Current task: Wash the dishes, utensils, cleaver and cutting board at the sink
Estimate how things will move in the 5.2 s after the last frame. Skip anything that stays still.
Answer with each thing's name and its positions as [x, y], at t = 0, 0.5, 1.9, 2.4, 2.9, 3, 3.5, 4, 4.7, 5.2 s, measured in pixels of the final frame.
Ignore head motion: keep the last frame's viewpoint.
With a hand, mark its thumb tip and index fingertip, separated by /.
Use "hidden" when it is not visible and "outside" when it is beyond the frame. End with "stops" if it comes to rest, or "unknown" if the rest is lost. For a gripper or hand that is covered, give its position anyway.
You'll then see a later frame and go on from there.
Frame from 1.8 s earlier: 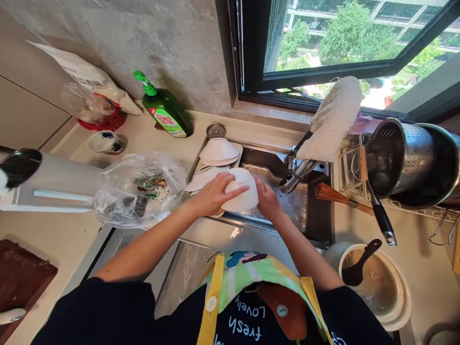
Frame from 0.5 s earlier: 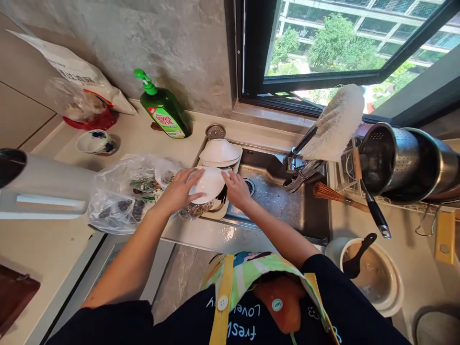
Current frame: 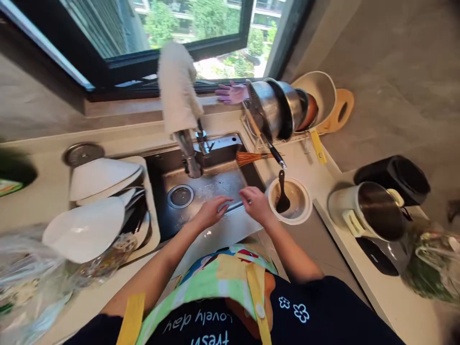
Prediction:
black rice paddle: [282, 195] [277, 191] [206, 203] [209, 205] [202, 203] [200, 206] [201, 209] [201, 208] [197, 204] [201, 204]
left hand: [228, 205]/[233, 201] [271, 201]/[272, 188] [200, 179]/[207, 178] [201, 179]/[210, 178] [205, 183]/[205, 181] [203, 184]/[206, 185] [201, 187]/[204, 188] [203, 189]/[205, 184] [197, 183]/[197, 186] [197, 184]/[197, 183]
right hand: [244, 195]/[240, 194] [276, 195]/[275, 192] [211, 148]/[213, 149] unknown

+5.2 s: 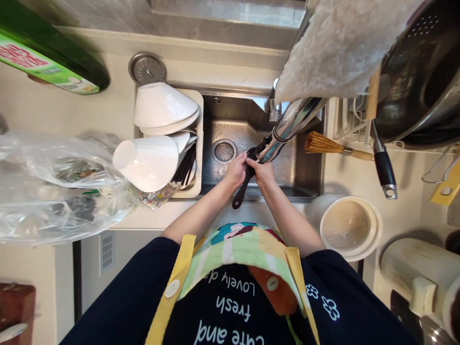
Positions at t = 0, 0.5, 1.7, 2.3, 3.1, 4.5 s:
left hand: [248, 154]/[249, 153] [252, 154]/[252, 152] [252, 160]/[251, 156] [253, 164]/[253, 157] [248, 157]/[243, 152] [250, 172]/[253, 150]

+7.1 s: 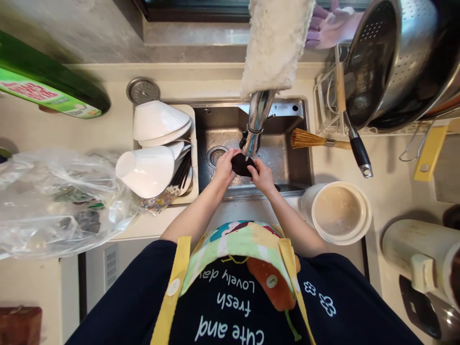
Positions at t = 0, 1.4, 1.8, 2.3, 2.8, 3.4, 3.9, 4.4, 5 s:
black rice paddle: [244, 165] [346, 108] [349, 110] stops
cream ceramic pot: [339, 212] [339, 212] [339, 212] [336, 211] [294, 187] [248, 171] [246, 171] [262, 176] [246, 168]
left hand: [236, 148]/[238, 153] [361, 116]/[370, 101] [329, 124]/[332, 118] [322, 205]/[314, 186] [271, 181]/[271, 177] unknown
right hand: [249, 166]/[249, 167] [346, 119]/[343, 113] [315, 146]/[310, 138] [362, 211]/[365, 207] [323, 181]/[319, 172] [259, 152]/[259, 154] [250, 145]/[256, 152] unknown

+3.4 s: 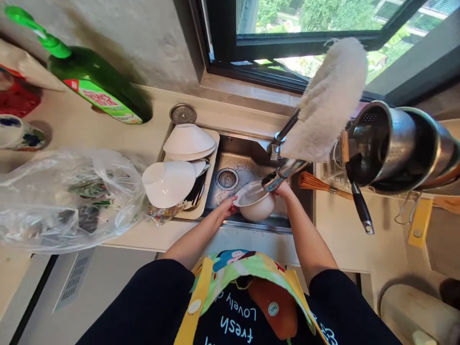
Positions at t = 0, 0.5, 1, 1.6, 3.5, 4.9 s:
cream ceramic pot: [255, 200] [253, 199] [267, 207] [254, 197] [254, 203] [256, 206]
right hand: [269, 185]/[268, 186] [261, 175]/[265, 183] unknown

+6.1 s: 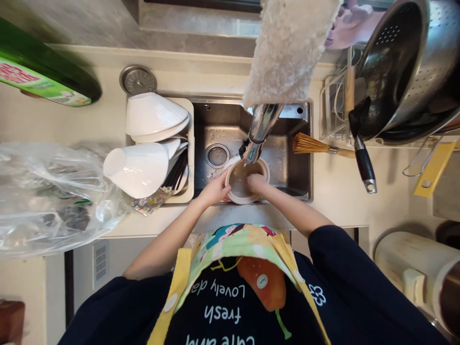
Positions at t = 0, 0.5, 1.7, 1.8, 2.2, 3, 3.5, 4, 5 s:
cream ceramic pot: [247, 180] [245, 180] [241, 179] [241, 180] [241, 179] [239, 178] [244, 176] [263, 181] [244, 174]
left hand: [229, 187]/[231, 166] [228, 188]/[228, 166] [227, 190]/[222, 169] [226, 189]/[222, 168] [227, 189]/[221, 168] [225, 188]/[219, 168] [231, 182]/[235, 177] [243, 182]/[245, 179] [233, 190]/[224, 173]
right hand: [248, 189]/[247, 187] [241, 198]/[239, 197] [239, 186]/[236, 186] [240, 177]/[235, 173] [230, 183]/[225, 176] [230, 188]/[224, 180] [250, 184]/[253, 180] [250, 167]/[255, 167] [251, 194]/[254, 192]

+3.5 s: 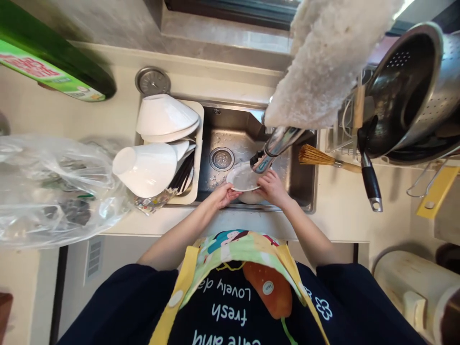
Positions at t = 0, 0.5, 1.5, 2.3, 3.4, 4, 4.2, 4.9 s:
cream ceramic pot: [248, 182] [267, 188] [249, 180] [248, 183] stops
left hand: [234, 187]/[238, 182] [247, 188]/[248, 185] [237, 195]/[228, 177] [235, 198]/[227, 180] stops
right hand: [254, 190]/[256, 187] [256, 174]/[260, 175] [255, 201]/[257, 199] [232, 182]/[228, 179] [248, 185]/[245, 181] [246, 183]/[243, 180] [244, 192]/[242, 191] [248, 203]/[246, 204]

